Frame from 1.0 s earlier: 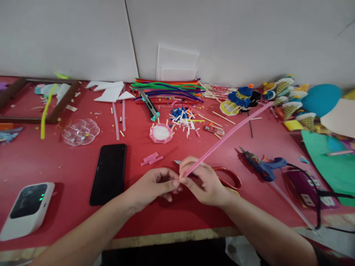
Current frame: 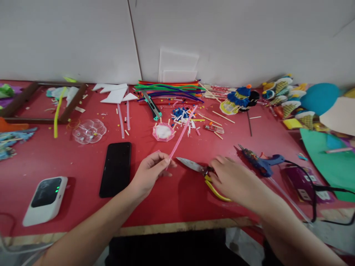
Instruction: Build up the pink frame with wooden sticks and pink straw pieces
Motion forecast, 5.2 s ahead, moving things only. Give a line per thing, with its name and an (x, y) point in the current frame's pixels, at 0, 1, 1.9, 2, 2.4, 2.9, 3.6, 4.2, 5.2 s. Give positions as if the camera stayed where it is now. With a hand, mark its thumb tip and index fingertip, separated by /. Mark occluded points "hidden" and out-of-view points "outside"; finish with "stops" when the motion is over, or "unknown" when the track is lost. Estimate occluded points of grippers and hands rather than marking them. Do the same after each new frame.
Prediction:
long pink straw: (181, 135) (188, 142) (191, 143) (191, 143) (192, 139) (192, 135) (193, 136) (193, 134) (202, 147)
scissors with yellow and red handles: (207, 173) (214, 196) (212, 195) (212, 195) (213, 195) (208, 190) (200, 182) stops
short pink straw piece: hidden hidden hidden hidden hidden (158, 155) (161, 156) (163, 154) (171, 164)
left hand: (173, 159)/(168, 163) (175, 164)/(167, 172) (175, 166)/(169, 172) (175, 166)/(169, 172) (175, 168)/(168, 174) (161, 153)/(157, 160) (169, 155)/(164, 159) (168, 154)/(163, 158) (174, 162)/(167, 160)
right hand: (212, 171)/(210, 174) (202, 202)/(219, 209) (202, 203)/(218, 208) (201, 203)/(218, 208) (201, 201)/(222, 209) unknown

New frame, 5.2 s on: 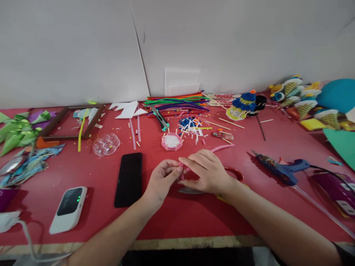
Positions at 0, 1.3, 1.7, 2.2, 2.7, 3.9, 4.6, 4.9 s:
long pink straw: (211, 151) (214, 151) (211, 151) (209, 150) (197, 136) (181, 140) (173, 136) (178, 132)
left hand: (184, 168)/(178, 167) (176, 166)/(177, 163) (185, 171)/(181, 172) (188, 174)/(185, 180) (189, 175)/(184, 180) (188, 174)/(184, 179) (187, 174)/(184, 179) (186, 173)/(184, 176)
right hand: (180, 181)/(179, 161) (180, 179)/(180, 161) (185, 179)/(177, 161) (192, 171)/(186, 173) (191, 170)/(187, 166) (185, 185)/(177, 169) (181, 187)/(175, 168) (181, 186)/(176, 165)

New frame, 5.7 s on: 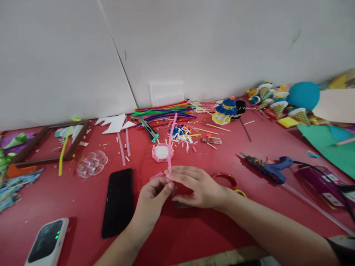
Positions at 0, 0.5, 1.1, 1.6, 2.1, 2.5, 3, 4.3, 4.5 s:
long pink straw: (170, 146) (165, 145) (164, 147) (162, 149) (170, 153) (168, 157) (169, 154) (181, 143) (182, 141)
short pink straw piece: hidden hidden hidden hidden (174, 186) (176, 192) (177, 193) (178, 184) (181, 182)
left hand: (174, 184)/(174, 185) (177, 189)/(175, 187) (177, 187)/(178, 184) (178, 186)/(178, 187) (174, 184)/(175, 181) (178, 189)/(177, 190) (179, 189)/(176, 195) (180, 191)/(181, 192) (183, 194)/(185, 196)
right hand: (173, 200)/(166, 178) (175, 200)/(169, 184) (176, 194)/(168, 184) (175, 197)/(169, 185) (175, 194)/(169, 179) (176, 203)/(168, 181) (177, 202)/(168, 183) (180, 183)/(180, 186) (180, 185)/(185, 191)

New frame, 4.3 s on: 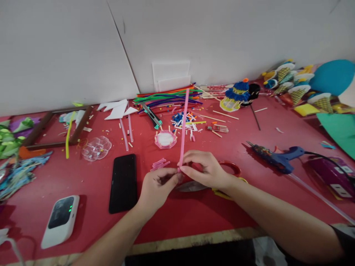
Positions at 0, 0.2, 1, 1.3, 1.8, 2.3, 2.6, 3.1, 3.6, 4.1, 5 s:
long pink straw: (184, 129) (185, 127) (191, 132) (180, 132) (190, 132) (192, 133) (200, 136) (201, 127) (208, 132) (203, 127) (181, 132)
short pink straw piece: (180, 169) (182, 167) (182, 166) (180, 168) (182, 165) (183, 164) (186, 166) (184, 163) (184, 167) (183, 162) (169, 164)
left hand: (181, 176)/(182, 177) (184, 179)/(186, 181) (183, 179)/(185, 181) (182, 179)/(185, 185) (184, 180)/(188, 182) (183, 179)/(186, 179) (183, 178)/(183, 175) (176, 177)/(181, 177) (176, 178)/(181, 179) (177, 174)/(182, 175) (170, 169)/(171, 170)
right hand: (182, 168)/(181, 171) (181, 171)/(186, 176) (180, 173)/(184, 176) (179, 173)/(183, 176) (180, 173)/(184, 175) (180, 173)/(184, 176) (181, 172)/(185, 177) (179, 170)/(180, 173) (181, 172)/(182, 175) (180, 170)/(181, 172) (234, 189)/(226, 186)

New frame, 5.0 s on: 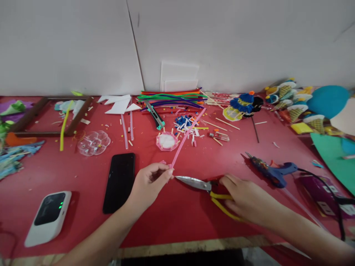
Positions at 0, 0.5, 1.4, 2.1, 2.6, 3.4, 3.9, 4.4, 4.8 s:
long pink straw: (185, 137) (186, 150) (193, 147) (191, 150) (192, 153) (195, 149) (199, 149) (199, 153) (195, 161)
scissors with yellow and red handles: (212, 188) (221, 197) (219, 201) (217, 201) (218, 204) (215, 193) (207, 196) stops
left hand: (171, 173)/(172, 174) (174, 175)/(176, 173) (175, 177)/(176, 178) (175, 178)/(175, 179) (176, 181)/(175, 183) (168, 168)/(168, 168) (166, 172)/(168, 172) (162, 173)/(169, 169) (162, 167)/(166, 165)
right hand: (229, 197)/(222, 193) (213, 202)/(228, 210) (209, 209)/(227, 212) (208, 210)/(227, 213) (208, 216)/(233, 221) (221, 203)/(221, 193) (189, 155)/(183, 155) (186, 160)/(185, 164) (183, 165)/(174, 165)

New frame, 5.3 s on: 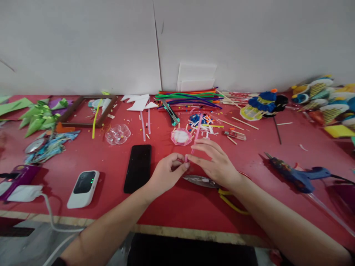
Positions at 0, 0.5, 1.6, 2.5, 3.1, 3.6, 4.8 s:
long pink straw: (197, 135) (183, 127) (185, 133) (180, 133) (187, 130) (186, 129) (184, 133)
left hand: (189, 164)/(187, 164) (195, 168)/(192, 168) (194, 165)/(194, 170) (196, 167)/(194, 166) (192, 163)/(191, 164) (193, 163)/(193, 166) (193, 167)/(188, 165)
right hand: (196, 159)/(186, 161) (191, 168)/(183, 158) (190, 182)/(184, 154) (188, 175)/(181, 159) (187, 174)/(182, 156) (188, 173)/(182, 158) (188, 171)/(182, 159)

